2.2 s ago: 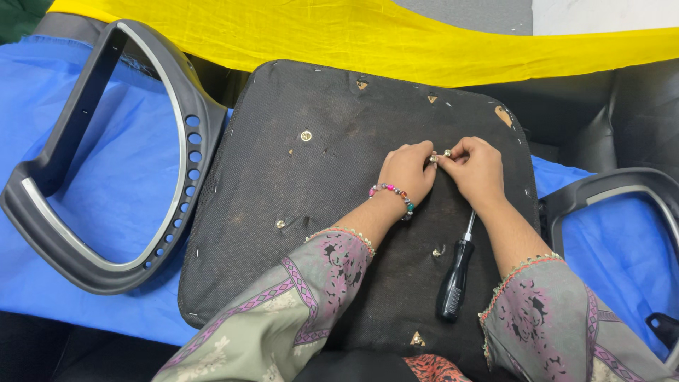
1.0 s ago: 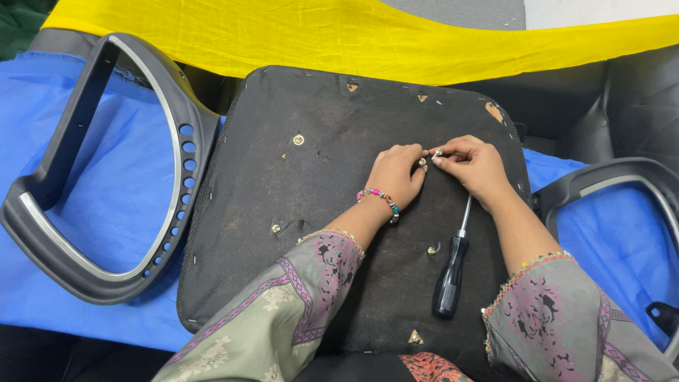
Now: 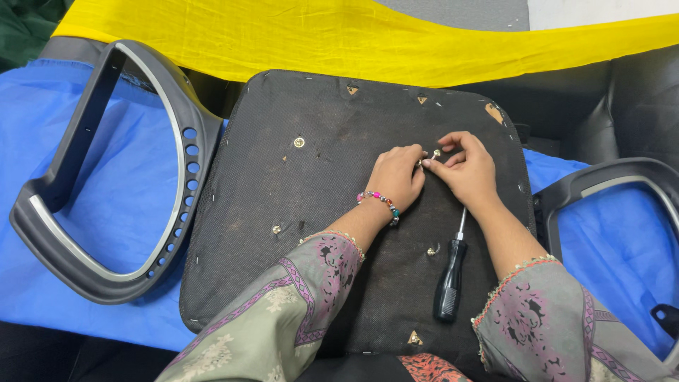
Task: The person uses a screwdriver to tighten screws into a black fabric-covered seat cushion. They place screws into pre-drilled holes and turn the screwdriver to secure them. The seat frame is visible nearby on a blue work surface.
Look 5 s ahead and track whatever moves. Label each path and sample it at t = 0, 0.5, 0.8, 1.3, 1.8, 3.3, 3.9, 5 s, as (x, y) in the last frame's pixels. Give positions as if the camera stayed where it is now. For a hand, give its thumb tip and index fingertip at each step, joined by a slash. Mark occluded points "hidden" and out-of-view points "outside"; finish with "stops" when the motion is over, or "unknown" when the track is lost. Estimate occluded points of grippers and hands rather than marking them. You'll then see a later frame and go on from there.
black-handled screwdriver: (457, 254) (457, 254) (455, 254) (443, 238) (562, 144) (466, 100) (484, 95) (456, 100)
left hand: (421, 167)/(423, 158) (416, 164)/(416, 159) (407, 167)/(413, 153) (427, 174)/(433, 144) (431, 174)/(433, 137) (436, 157)/(433, 147) (439, 155)/(437, 151) (434, 155)/(435, 142)
right hand: (427, 165)/(443, 149) (454, 164)/(461, 145) (468, 215)/(449, 208) (469, 209)/(463, 207) (478, 157)/(488, 150) (433, 137)/(447, 135) (442, 128)/(442, 135) (434, 121)/(437, 123)

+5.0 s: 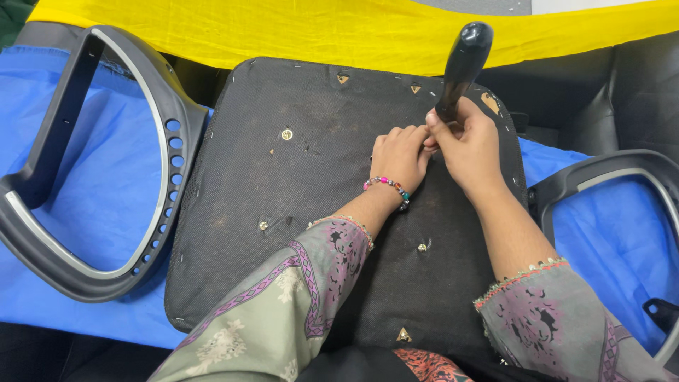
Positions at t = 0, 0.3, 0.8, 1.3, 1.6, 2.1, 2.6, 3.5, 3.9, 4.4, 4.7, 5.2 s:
black-handled screwdriver: (452, 93) (451, 90) (485, 164) (462, 177) (437, 176) (434, 177) (437, 185) stops
left hand: (428, 149)/(430, 136) (426, 147)/(429, 142) (433, 149)/(427, 145) (434, 151)/(428, 140) (427, 154)/(434, 143) (425, 148)/(431, 145) (429, 148)/(427, 137) (413, 161)/(411, 136) unknown
right hand: (429, 115)/(433, 117) (434, 119)/(431, 113) (461, 128)/(472, 123) (441, 150)/(450, 148) (428, 158)/(437, 148) (454, 163)/(437, 153) (457, 158)/(443, 156) (422, 144)/(432, 147) (407, 140)/(439, 151) (414, 145)/(429, 145) (409, 139)/(439, 149) (413, 136)/(431, 149)

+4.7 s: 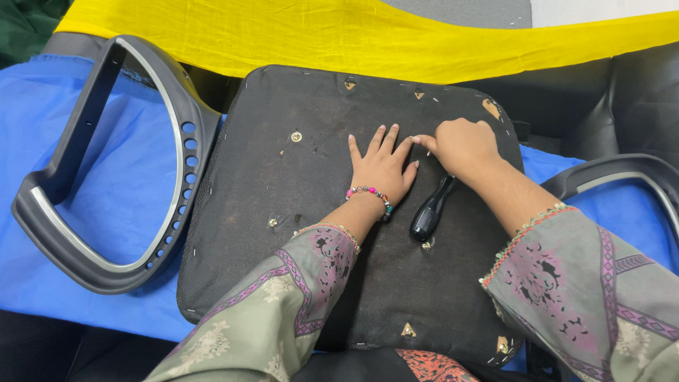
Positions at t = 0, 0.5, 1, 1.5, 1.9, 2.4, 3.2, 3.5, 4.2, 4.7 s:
left hand: (414, 166)/(409, 138) (415, 166)/(409, 138) (413, 165)/(409, 137) (415, 166)/(409, 138) (415, 166)/(409, 139) (415, 166)/(409, 139) (399, 161)/(404, 139) (393, 160)/(402, 138) (380, 155)/(392, 137) (391, 152)/(405, 130)
right hand: (418, 143)/(447, 153) (422, 141)/(440, 153) (427, 152)/(437, 150) (427, 158)/(433, 149) (417, 146)/(437, 157) (426, 150)/(438, 153) (416, 153)/(439, 154) (421, 160)/(436, 152) (419, 148)/(419, 147) (408, 165)/(400, 165)

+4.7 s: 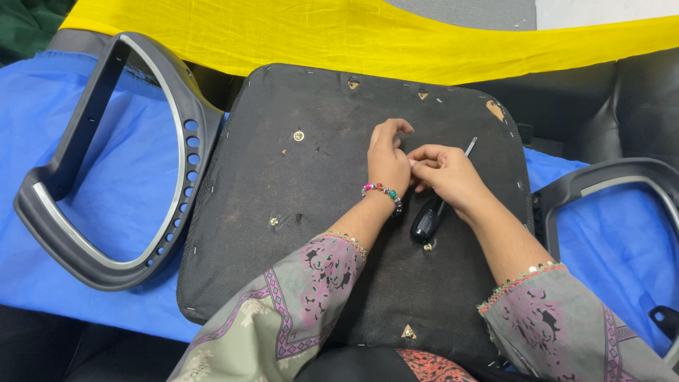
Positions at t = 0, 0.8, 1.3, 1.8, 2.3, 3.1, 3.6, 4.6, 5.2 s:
left hand: (393, 151)/(407, 129) (405, 165)/(397, 149) stops
right hand: (410, 164)/(402, 164) (431, 154)/(428, 146) (424, 153)/(440, 151) (422, 154)/(448, 155) (420, 149)/(449, 158) (424, 152)/(441, 158) (432, 157)/(439, 148) (421, 153)/(447, 159) (434, 155)/(441, 156)

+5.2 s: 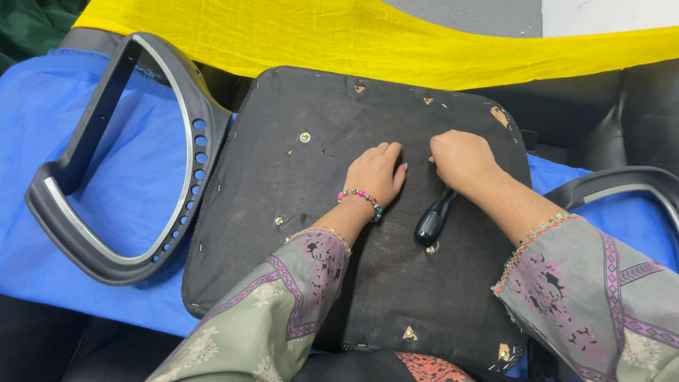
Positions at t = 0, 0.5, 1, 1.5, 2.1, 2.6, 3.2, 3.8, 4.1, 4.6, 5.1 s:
black-handled screwdriver: (448, 195) (448, 195) (448, 195) (448, 195) (448, 195) (454, 195) (462, 188) (500, 151) (512, 141) (508, 124) (506, 129)
left hand: (405, 166)/(397, 156) (405, 166)/(397, 156) (405, 166)/(397, 157) (406, 166)/(398, 155) (406, 166)/(398, 156) (405, 166)/(398, 158) (405, 170)/(402, 156) (446, 154)/(441, 125) (456, 151)/(448, 139) (453, 161)/(440, 152) (450, 160)/(440, 155)
right hand: (436, 159)/(443, 160) (427, 153)/(452, 163) (432, 161)/(447, 164) (426, 161)/(434, 150) (428, 156)/(438, 151) (461, 156)/(452, 146) (478, 181)/(477, 178) (467, 132)/(467, 131) (471, 130)/(474, 132) (465, 131)/(468, 133) (468, 135)/(490, 113)

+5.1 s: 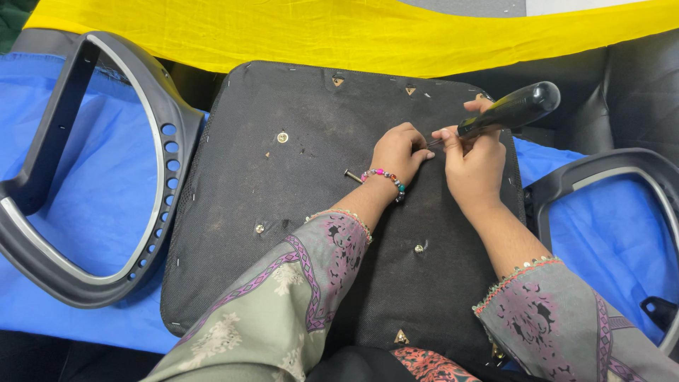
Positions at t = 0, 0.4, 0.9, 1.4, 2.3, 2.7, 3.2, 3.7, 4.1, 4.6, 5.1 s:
black-handled screwdriver: (484, 122) (483, 113) (469, 109) (463, 108) (444, 92) (446, 95) (461, 87) (464, 91) (505, 121) (468, 158) (461, 160)
right hand: (447, 129)/(467, 106) (444, 125)/(460, 111) (438, 125)/(452, 111) (433, 119)/(442, 114) (436, 106)/(425, 104) (424, 113)/(438, 106) (452, 92)/(442, 84) (432, 102)/(445, 103) (470, 105)/(481, 111) (451, 141)/(454, 133) (445, 144)/(450, 138)

